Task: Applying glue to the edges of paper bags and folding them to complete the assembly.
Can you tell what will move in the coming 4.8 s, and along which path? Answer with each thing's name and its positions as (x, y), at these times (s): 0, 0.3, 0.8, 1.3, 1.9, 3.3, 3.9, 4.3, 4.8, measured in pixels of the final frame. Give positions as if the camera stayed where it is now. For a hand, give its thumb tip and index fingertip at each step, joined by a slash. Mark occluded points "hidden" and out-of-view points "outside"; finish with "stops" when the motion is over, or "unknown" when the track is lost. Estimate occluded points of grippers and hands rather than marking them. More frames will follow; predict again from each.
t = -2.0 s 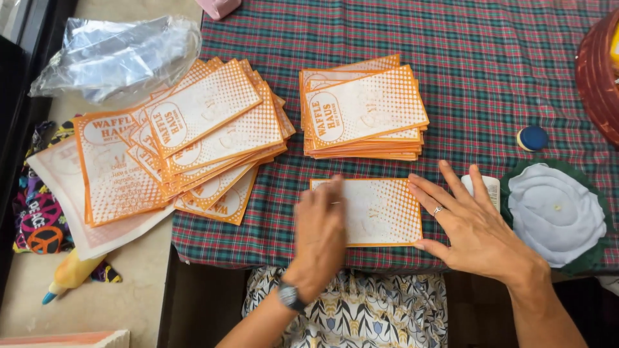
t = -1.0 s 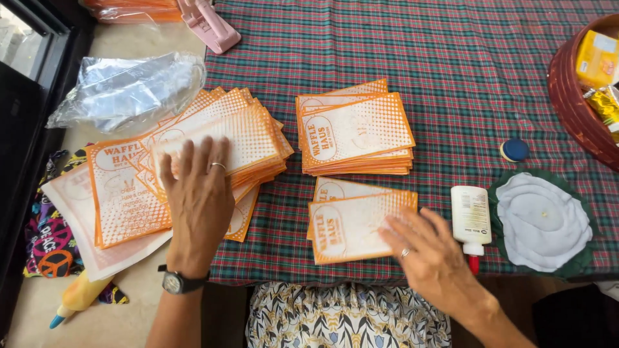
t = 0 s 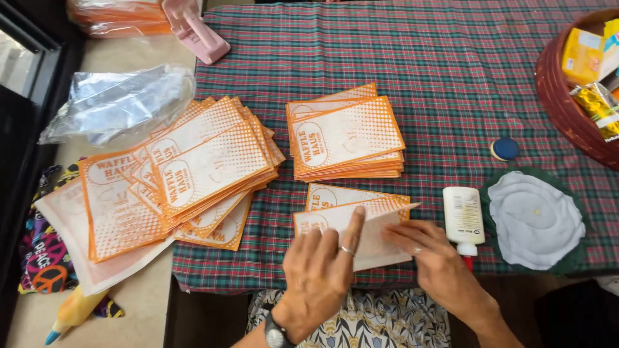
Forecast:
white glue bottle with red tip: (464, 220) (464, 220) (479, 217) (450, 220) (446, 229) (400, 260) (388, 243) (472, 214) (475, 209)
orange and white Waffle Haus paper bag: (353, 235) (351, 231) (352, 227) (344, 214) (342, 211) (342, 208) (341, 209) (342, 210) (358, 229)
left hand: (339, 235)/(357, 209) (368, 240)/(377, 228) (368, 242)/(369, 232) (382, 260)/(371, 205) (383, 276)/(371, 204) (356, 245)/(375, 214) (364, 232)/(368, 232) (369, 245)/(369, 240) (377, 291)/(369, 283)
right hand: (417, 245)/(383, 232) (447, 225)/(437, 218) (488, 215)/(490, 197) (443, 232)/(465, 214) (435, 241)/(456, 226) (391, 274)/(406, 254) (395, 252)/(413, 227) (469, 210)/(481, 184) (461, 194)/(443, 175)

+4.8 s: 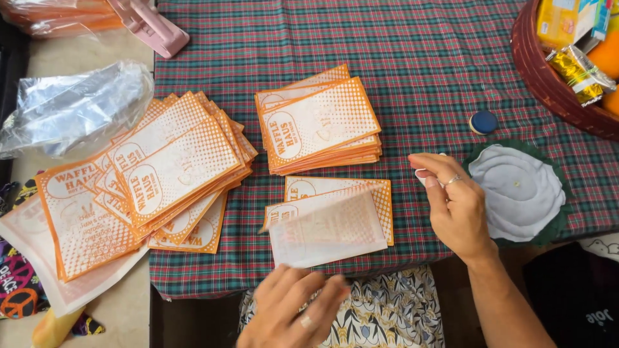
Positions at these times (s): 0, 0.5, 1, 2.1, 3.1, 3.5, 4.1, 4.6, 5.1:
white glue bottle with red tip: (427, 174) (427, 174) (427, 174) (427, 174) (427, 174) (427, 174) (451, 184) (479, 190) (442, 182)
orange and white Waffle Haus paper bag: (326, 224) (325, 226) (324, 226) (327, 226) (328, 242) (146, 168) (180, 175) stops
orange and white Waffle Haus paper bag: (339, 187) (339, 187) (339, 187) (339, 187) (339, 187) (323, 230) (337, 211) (356, 212) (345, 211)
left hand: (350, 286)/(339, 280) (302, 278)/(309, 266) (301, 272)/(309, 259) (326, 256)/(313, 254) (342, 278)/(342, 233) (154, 198)/(163, 153) (355, 250)/(351, 227) (352, 216)/(352, 203) (360, 216)/(362, 192)
right hand: (433, 176)/(414, 158) (381, 258)/(377, 245) (377, 255)/(370, 245) (382, 251)/(358, 188) (377, 238)/(366, 189) (377, 219)/(353, 185) (435, 202)/(462, 164) (477, 200)/(496, 168) (434, 189)/(451, 156)

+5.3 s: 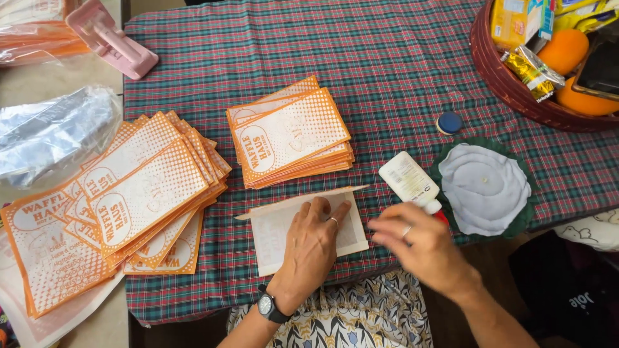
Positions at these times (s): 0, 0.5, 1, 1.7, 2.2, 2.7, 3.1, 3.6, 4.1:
white glue bottle with red tip: (411, 184) (411, 184) (411, 184) (410, 191) (392, 174) (395, 184) (409, 221) (424, 230) (414, 231)
orange and white Waffle Haus paper bag: (308, 225) (307, 221) (309, 218) (307, 210) (307, 211) (304, 208) stops
left hand: (320, 224)/(346, 201) (359, 253)/(348, 201) (363, 266)/(350, 200) (360, 250)/(337, 192) (359, 263)/(336, 192) (360, 266)/(336, 194) (361, 275)/(336, 192) (359, 265)/(336, 191) (349, 254)/(335, 194)
right hand: (374, 239)/(369, 222) (371, 253)/(370, 252) (380, 256)/(385, 237) (397, 207)/(407, 183) (378, 188)/(392, 169) (381, 198)/(394, 178) (396, 237)/(405, 219) (415, 245)/(421, 223) (402, 248)/(413, 228)

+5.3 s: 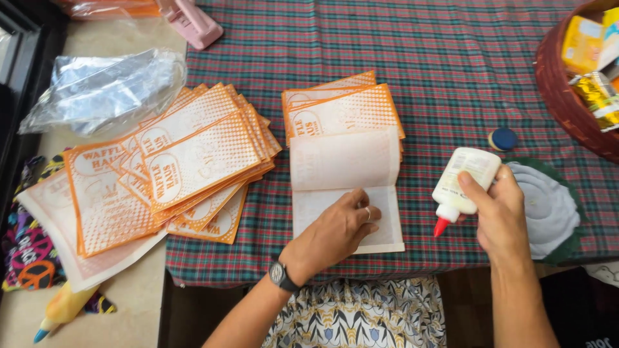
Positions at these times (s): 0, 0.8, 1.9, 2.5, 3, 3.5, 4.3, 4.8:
orange and white Waffle Haus paper bag: (345, 190) (352, 202) (350, 216) (348, 216) (349, 222) (351, 219) (217, 156) (219, 149)
orange and white Waffle Haus paper bag: (344, 114) (344, 114) (344, 114) (344, 114) (344, 114) (344, 114) (361, 199) (358, 217)
left hand: (376, 223)/(378, 216) (394, 261)/(396, 246) (324, 260)/(338, 246) (341, 263)/(338, 247) (413, 245)/(397, 203) (304, 206)/(297, 187) (195, 201)/(209, 152) (360, 259)/(356, 221)
right hand: (462, 174)/(474, 164) (425, 194)/(406, 175) (398, 254)/(396, 242) (396, 246)/(397, 234) (403, 244)/(392, 196) (397, 249)/(387, 195) (393, 223)/(377, 213) (425, 229)/(412, 208)

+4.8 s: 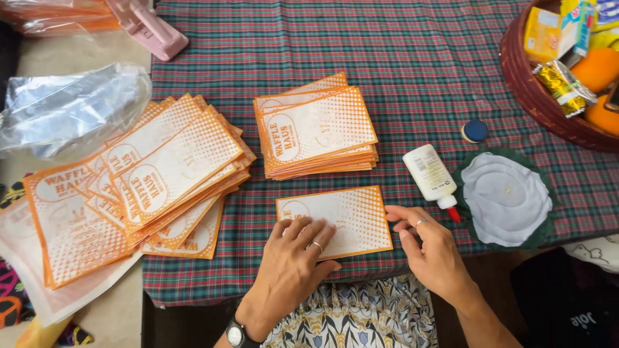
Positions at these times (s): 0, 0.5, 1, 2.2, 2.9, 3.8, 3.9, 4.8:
white glue bottle with red tip: (430, 177) (430, 177) (428, 182) (430, 219) (441, 238) (372, 253) (353, 256) (428, 180)
orange and white Waffle Haus paper bag: (334, 223) (333, 224) (330, 211) (329, 202) (331, 204) (332, 208) (333, 209) (333, 221)
left hand: (340, 265)/(332, 228) (401, 299)/(386, 279) (363, 229)/(355, 193) (369, 258)/(356, 184) (376, 268)/(361, 185) (355, 211)/(362, 197) (357, 207)/(345, 219) (317, 270)/(324, 263)
right hand: (403, 229)/(388, 208) (390, 229)/(366, 217) (417, 197)/(433, 175) (410, 231)/(434, 212) (427, 253)/(440, 234) (360, 266)/(366, 244) (343, 270)/(348, 245) (435, 190)/(440, 182)

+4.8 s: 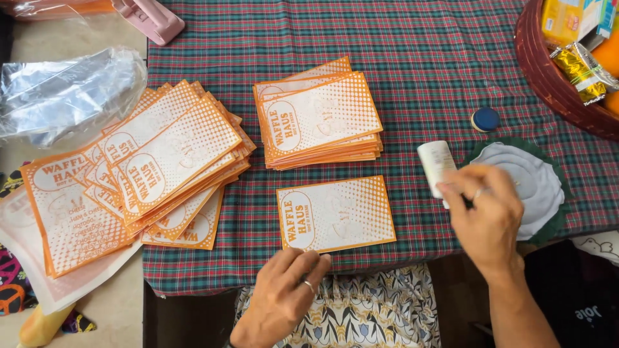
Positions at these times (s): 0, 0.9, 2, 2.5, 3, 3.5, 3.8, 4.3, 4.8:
orange and white Waffle Haus paper bag: (336, 215) (334, 213) (336, 217) (327, 215) (245, 233) (177, 160) stops
orange and white Waffle Haus paper bag: (322, 115) (322, 115) (322, 115) (322, 115) (336, 151) (331, 206) (335, 206) (336, 206) (333, 197)
left hand: (319, 264)/(326, 257) (303, 253)/(312, 230) (340, 207)/(347, 186) (334, 224)/(277, 183) (243, 232)/(258, 198) (325, 243)/(316, 200) (332, 235)/(327, 207) (338, 228)/(353, 229) (371, 221)/(353, 177)
right hand: (442, 184)/(448, 175) (385, 246)/(378, 235) (389, 240)/(369, 185) (379, 220)/(371, 178) (386, 175)/(358, 161) (401, 217)/(389, 190) (408, 214)/(391, 194) (423, 190)/(434, 170) (423, 191)/(446, 175)

